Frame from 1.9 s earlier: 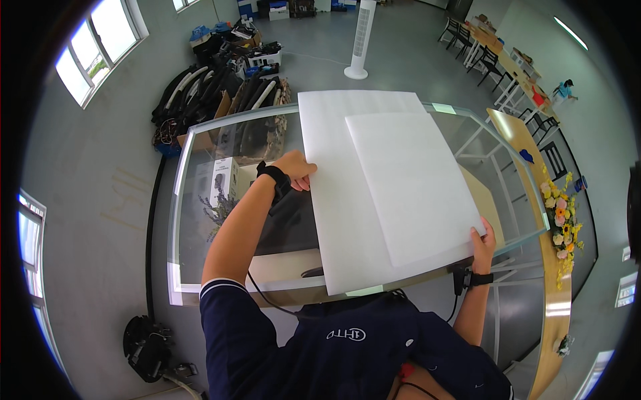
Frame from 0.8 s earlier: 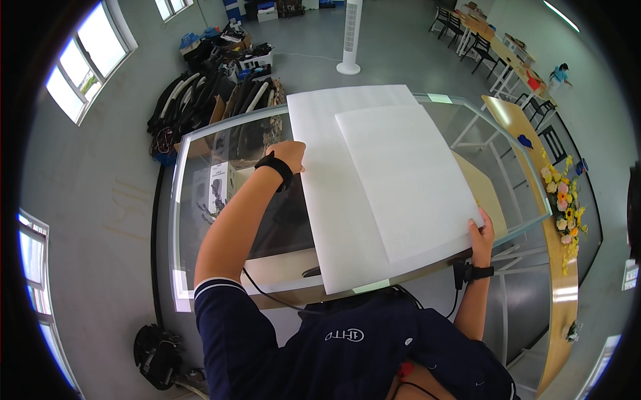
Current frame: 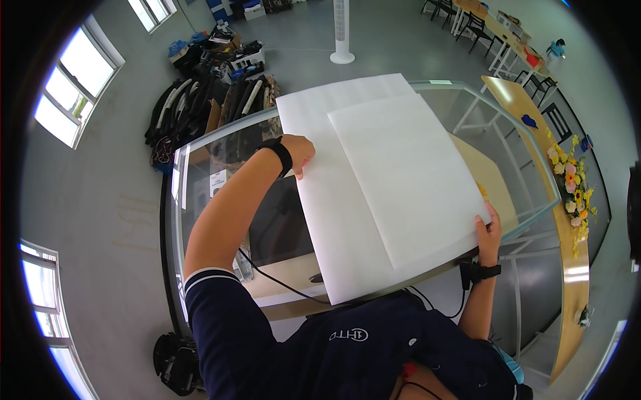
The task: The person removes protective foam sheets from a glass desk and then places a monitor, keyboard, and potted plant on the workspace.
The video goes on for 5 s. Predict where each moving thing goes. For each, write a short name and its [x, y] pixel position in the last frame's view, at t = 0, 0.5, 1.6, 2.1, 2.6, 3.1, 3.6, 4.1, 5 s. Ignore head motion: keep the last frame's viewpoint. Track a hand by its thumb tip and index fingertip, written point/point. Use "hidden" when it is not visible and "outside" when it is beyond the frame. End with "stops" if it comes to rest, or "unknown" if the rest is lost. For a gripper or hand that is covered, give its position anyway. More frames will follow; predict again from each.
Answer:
small white foam sheet: [407, 177] [407, 178] [422, 149] [522, 305] [512, 263] [527, 220] [525, 233] [390, 179] [369, 202]
large white foam sheet: [367, 182] [367, 183] [384, 177] [384, 177] [384, 177] [384, 177] [384, 177] [384, 177] [363, 189]
left hand: [298, 174]/[298, 159] [296, 176]/[301, 158] [337, 240]/[342, 208] [348, 266]/[357, 213] [341, 258]/[356, 205] [330, 246]/[337, 190] [323, 242]/[323, 198] [329, 265]/[326, 207] [318, 219]/[312, 195]
right hand: [478, 216]/[485, 202] [479, 217]/[486, 202] [474, 211]/[476, 200] [497, 259]/[506, 242] [502, 323]/[512, 308] [517, 285]/[522, 270] [475, 244]/[474, 221] [446, 231]/[440, 222] [449, 236]/[439, 217]

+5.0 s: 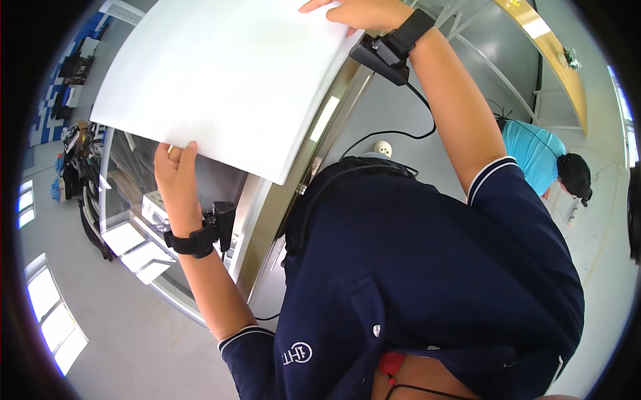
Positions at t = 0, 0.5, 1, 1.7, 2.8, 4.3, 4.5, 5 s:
small white foam sheet: [235, 75] [227, 84] [233, 79] [236, 56] [486, 212] [400, 374] [400, 367] [399, 353]
large white foam sheet: [205, 70] [204, 74] [209, 71] [200, 51] [492, 177] [410, 368] [410, 361] [406, 348]
left hand: [192, 138]/[176, 128] [201, 141]/[183, 127] [193, 128]/[187, 129] [178, 106]/[192, 97] [421, 222]/[419, 200] [416, 350]/[418, 341] [418, 342]/[416, 333] [411, 329]/[408, 320]
right hand: [338, 15]/[310, 12] [335, 15]/[308, 14] [322, 8]/[297, 6] [332, 22]/[310, 10] [484, 265]/[485, 232] [375, 382]/[373, 378] [375, 375]/[372, 372] [377, 360]/[374, 360]

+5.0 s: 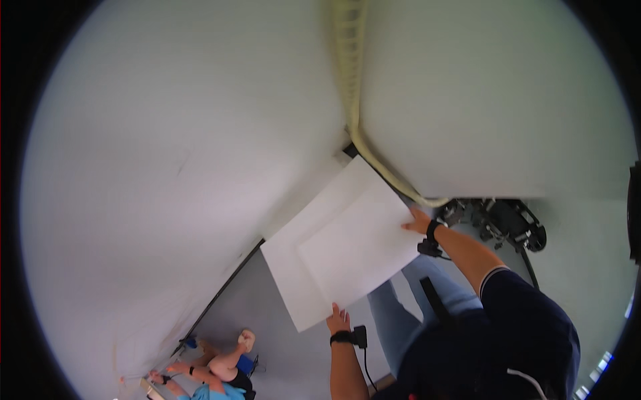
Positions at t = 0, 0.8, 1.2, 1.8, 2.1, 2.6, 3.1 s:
small white foam sheet: [359, 243] [352, 209] [345, 211] [345, 211] [345, 211] [345, 211] hidden
large white foam sheet: [340, 238] [338, 211] [328, 213] stops
left hand: [331, 301]/[331, 301] [338, 265]/[340, 269] [339, 258]/[339, 263] [352, 286]/[348, 282] [362, 321]/[359, 320] [420, 345]/[418, 343] [438, 343]/[437, 341]
right hand: [399, 224]/[401, 207] [387, 196]/[392, 178] [405, 213]/[405, 199] [392, 219]/[389, 212] [408, 206]/[405, 199] [386, 261]/[380, 253] [340, 351]/[335, 347]

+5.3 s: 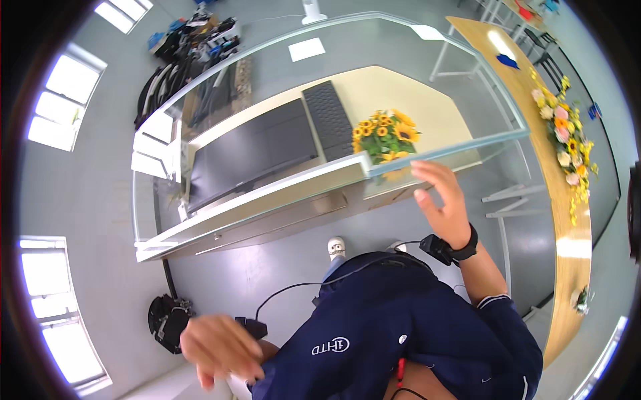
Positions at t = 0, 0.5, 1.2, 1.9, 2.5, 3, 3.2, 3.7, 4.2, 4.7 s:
tan fold-down cabinet door: [265, 222] [265, 222] [264, 220] [263, 223] [256, 225] [253, 226] [252, 227] [252, 238] [255, 260] [274, 264]
left hand: [203, 377]/[224, 375] [228, 239]/[220, 240] [228, 232]/[231, 237] [226, 236]/[232, 242] [228, 239]/[233, 243] [229, 240]/[234, 244] [228, 239]/[234, 244] [236, 255]/[239, 254] [269, 293]/[260, 277] [285, 317]/[284, 312]
right hand: [422, 190]/[420, 169] [334, 223]/[330, 209] [310, 228]/[304, 220] [314, 233]/[309, 223] [312, 232]/[307, 224] [313, 233]/[309, 223] [315, 232]/[311, 223] [384, 206]/[387, 199] [370, 231]/[379, 221] [375, 236]/[363, 246]

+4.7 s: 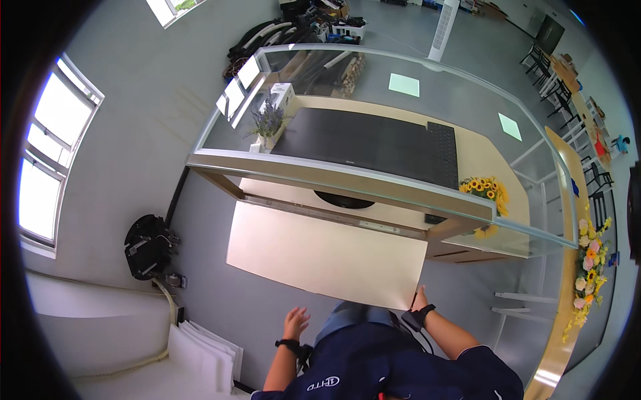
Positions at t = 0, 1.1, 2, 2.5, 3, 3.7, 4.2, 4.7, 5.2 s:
tan fold-down cabinet door: [322, 256] [317, 221] stops
potted lavender plant: [267, 122] [267, 122] [263, 120] [271, 123] [263, 134] [249, 165] [250, 221] [167, 206] [209, 46]
left hand: [299, 311]/[298, 306] [298, 313]/[301, 315] [281, 154]/[273, 148] [281, 148]/[280, 154] [282, 167]/[279, 163] [262, 187]/[266, 194] [261, 237]/[272, 245] [174, 231]/[189, 235] [200, 65]/[215, 87]
right hand: [420, 281]/[402, 284] [402, 289]/[401, 288] [400, 315]/[400, 315] [380, 343]/[384, 343] [377, 325]/[376, 328] [418, 290]/[418, 288] [409, 223]/[407, 222] [393, 203]/[392, 206] [410, 182]/[409, 183]

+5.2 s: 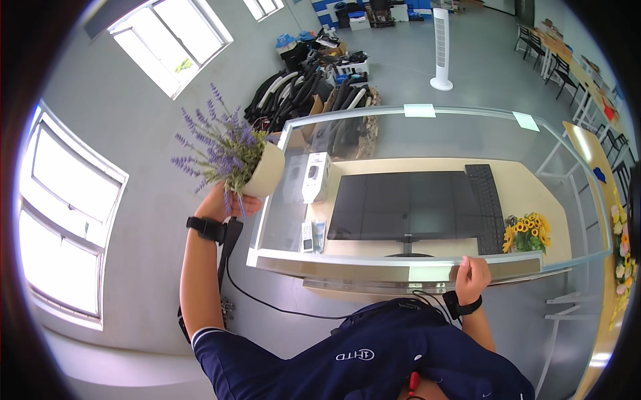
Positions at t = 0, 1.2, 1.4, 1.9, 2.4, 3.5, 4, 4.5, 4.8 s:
potted lavender plant: [243, 162] [286, 119] stops
left hand: [232, 168]/[254, 188] [284, 120]/[296, 134] [283, 122]/[295, 135] [283, 123]/[294, 135] [280, 126]/[292, 139] [283, 132]/[288, 139] [285, 134]/[289, 138] [290, 134]/[292, 136] [299, 148]/[303, 152]
right hand: [467, 257]/[466, 258] [477, 268]/[475, 267] stops

